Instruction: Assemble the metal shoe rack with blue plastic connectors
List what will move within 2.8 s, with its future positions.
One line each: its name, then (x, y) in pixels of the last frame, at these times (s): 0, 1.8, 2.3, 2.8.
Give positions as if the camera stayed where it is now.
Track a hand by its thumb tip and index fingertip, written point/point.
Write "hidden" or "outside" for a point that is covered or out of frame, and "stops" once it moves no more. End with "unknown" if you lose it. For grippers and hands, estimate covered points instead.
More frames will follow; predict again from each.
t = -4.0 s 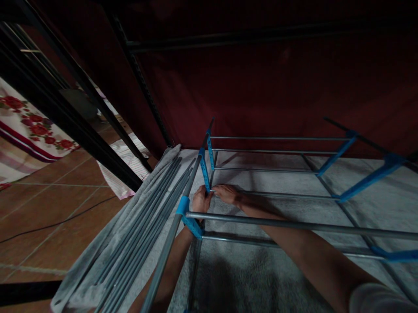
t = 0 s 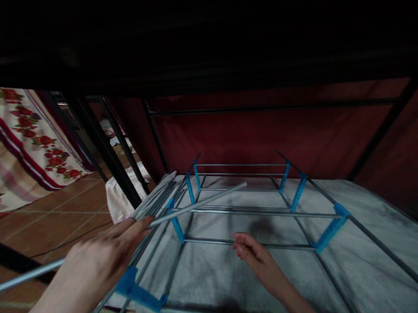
gray metal rod: (138, 229) (232, 247) (229, 253) (230, 289)
left hand: (141, 241)/(146, 224) (243, 243)/(246, 236) (233, 253)/(244, 244) (236, 290)/(248, 278)
right hand: (238, 249)/(232, 240) (286, 216)/(285, 218) (285, 230)/(282, 230) (268, 292)/(250, 273)

